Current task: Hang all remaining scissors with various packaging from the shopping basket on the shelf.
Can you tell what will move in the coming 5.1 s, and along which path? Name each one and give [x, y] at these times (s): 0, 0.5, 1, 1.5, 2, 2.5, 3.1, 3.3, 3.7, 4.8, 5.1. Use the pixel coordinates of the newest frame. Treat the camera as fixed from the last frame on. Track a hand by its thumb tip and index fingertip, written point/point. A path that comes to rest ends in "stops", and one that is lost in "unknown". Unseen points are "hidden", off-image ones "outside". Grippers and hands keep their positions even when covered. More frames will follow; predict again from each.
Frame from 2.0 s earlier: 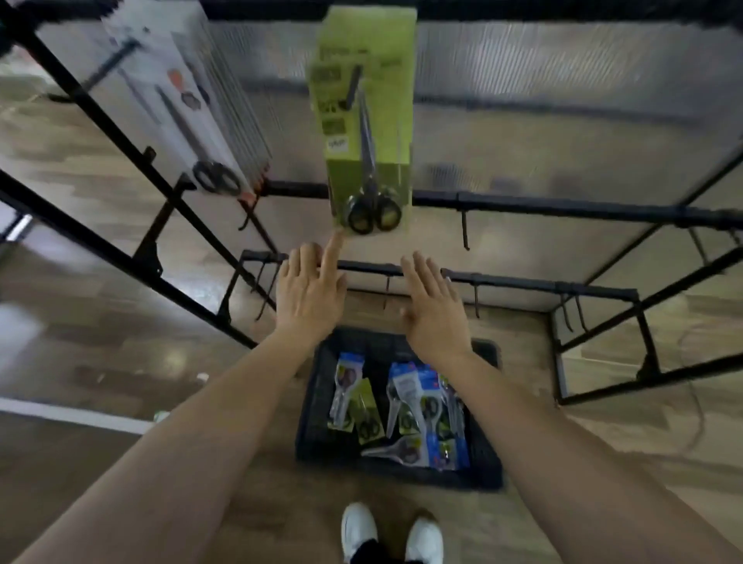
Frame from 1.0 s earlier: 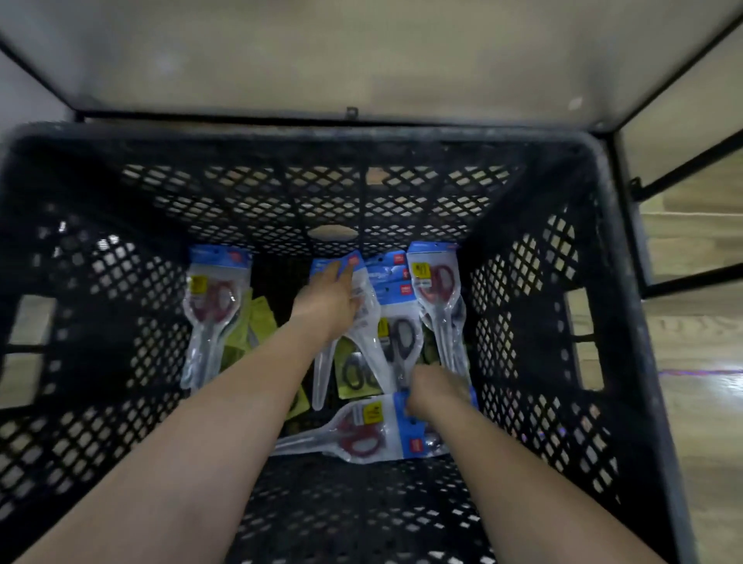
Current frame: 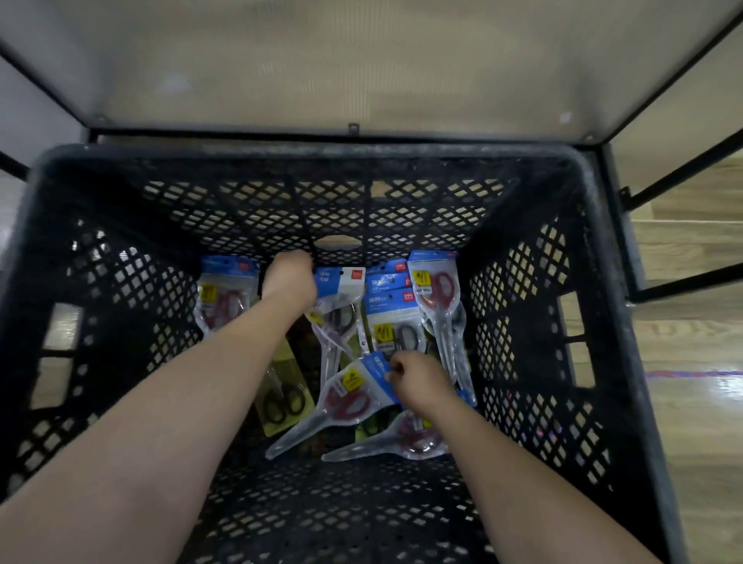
red-handled scissors in blue-topped pack: [345, 401] [448, 282] hidden hidden hidden hidden hidden hidden hidden hidden hidden
left hand: [302, 282]/[301, 272] [89, 170]/[135, 183] unknown
right hand: [389, 370]/[394, 380] [492, 306]/[494, 329] unknown

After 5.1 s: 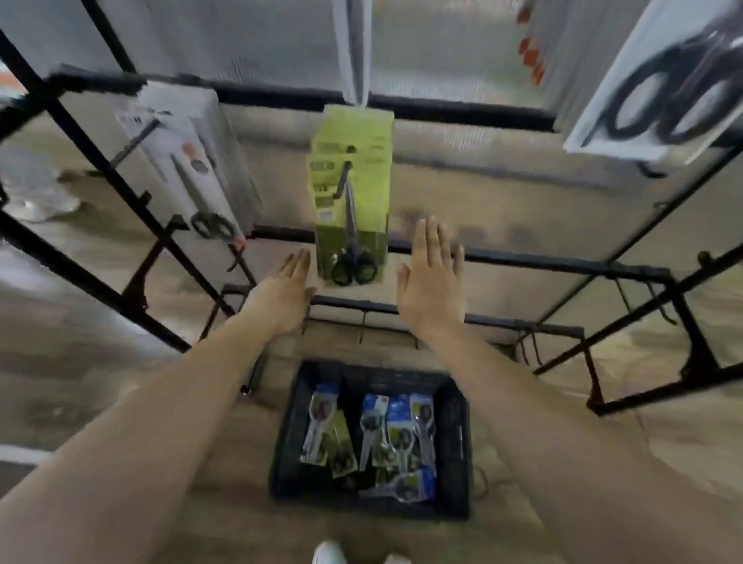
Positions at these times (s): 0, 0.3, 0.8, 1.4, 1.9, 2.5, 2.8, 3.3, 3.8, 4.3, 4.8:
black-handled scissors in blue-and-white pack: [371, 422] [371, 422] [371, 422] [376, 427] [372, 439] [385, 429] [409, 404] [496, 399] outside outside hidden
black-handled scissors in blue-topped pack: [402, 436] [402, 436] [402, 436] [397, 430] [398, 420] [397, 433] [418, 407] [527, 385] outside outside outside
left hand: [310, 283]/[302, 246] [354, 381]/[349, 351] [373, 414]/[371, 388] [378, 412]/[381, 397] [367, 417]/[368, 408] [376, 420]/[377, 418] [393, 385]/[396, 381] [467, 330]/[463, 331] [648, 231]/[653, 239] outside unknown
right hand: [405, 256]/[426, 216] [410, 374]/[423, 344] [410, 428]/[418, 408] [397, 428]/[399, 407] [407, 424]/[404, 410] [404, 427]/[398, 424] [424, 395]/[421, 393] [524, 333]/[515, 330] outside outside unknown

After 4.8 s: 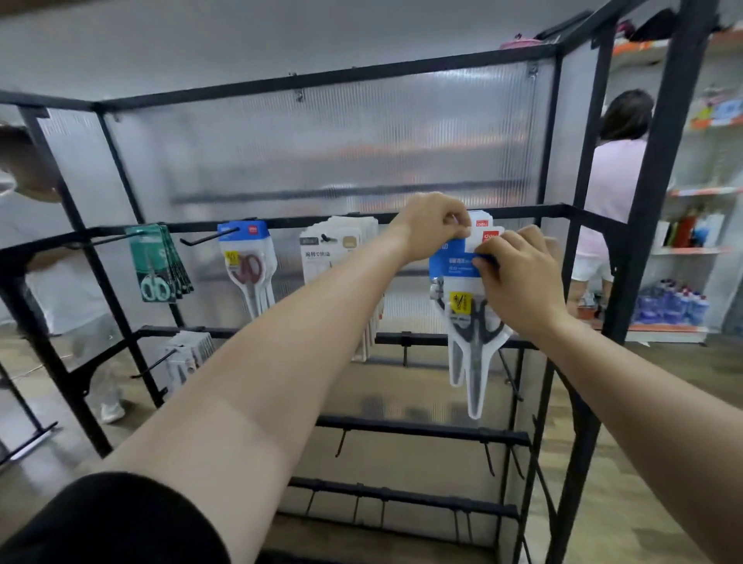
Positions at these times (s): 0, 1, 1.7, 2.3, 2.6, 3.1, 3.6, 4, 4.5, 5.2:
black-handled scissors in blue-and-white pack: [450, 273] [450, 288] [453, 214] hidden hidden hidden hidden hidden hidden hidden
black-handled scissors in blue-topped pack: [477, 322] [481, 291] [461, 284] [464, 275] stops
left hand: [464, 227]/[463, 230] [465, 222]/[472, 226] [445, 213]/[444, 219] [422, 287]/[424, 271] [410, 345]/[413, 310] [340, 433]/[344, 395] [280, 527]/[272, 493] outside outside outside
right hand: [477, 256]/[478, 255] [478, 229]/[473, 228] [482, 227]/[495, 221] [436, 299]/[449, 259] [420, 345]/[425, 309] [353, 428]/[377, 398] [316, 530]/[337, 498] outside outside outside

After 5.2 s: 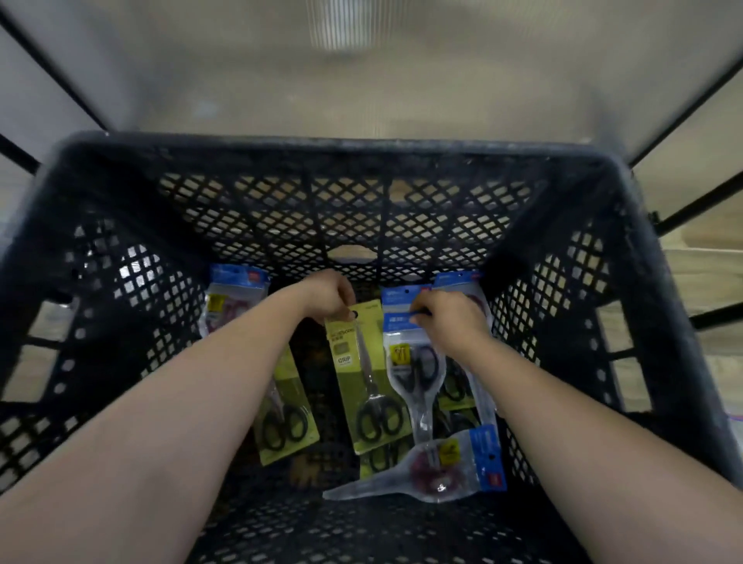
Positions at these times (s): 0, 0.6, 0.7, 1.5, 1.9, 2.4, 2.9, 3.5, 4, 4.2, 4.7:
left hand: [355, 315]/[351, 311] outside unknown
right hand: [411, 312]/[410, 307] [484, 130]/[488, 166] unknown

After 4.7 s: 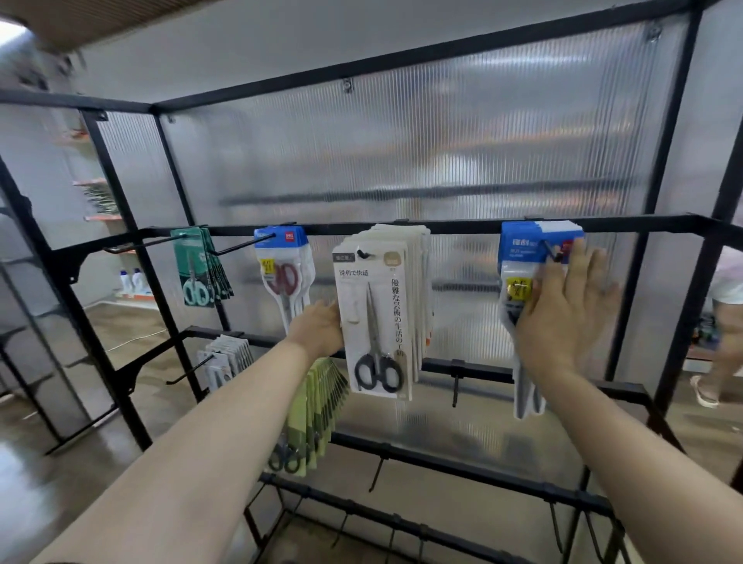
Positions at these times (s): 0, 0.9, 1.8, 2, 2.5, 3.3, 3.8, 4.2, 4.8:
left hand: [353, 330]/[347, 315] [275, 377]/[280, 364] outside/[276, 550] outside outside outside outside outside [282, 555]/[282, 555]
right hand: [530, 291]/[557, 250] [394, 415]/[422, 378] outside outside outside outside outside outside outside

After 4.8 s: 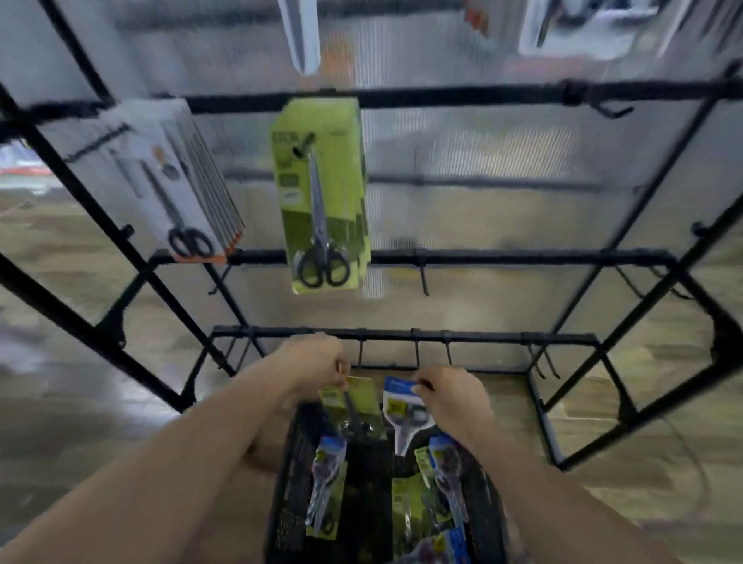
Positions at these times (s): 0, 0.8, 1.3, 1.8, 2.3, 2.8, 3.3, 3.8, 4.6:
black scissors on green card: [354, 410] [268, 130] [279, 154] [331, 114] stops
black-handled scissors in blue-topped pack: [405, 414] [397, 260] [395, 243] [401, 221] [478, 170] outside outside outside outside
left hand: [347, 378]/[344, 379] [293, 103]/[300, 113] [286, 124]/[302, 134] [309, 105]/[290, 97] [410, 33]/[404, 60] outside unknown
right hand: [416, 378]/[412, 384] [406, 205]/[403, 222] [405, 194]/[402, 206] [410, 172]/[405, 187] [503, 83]/[488, 105] outside unknown

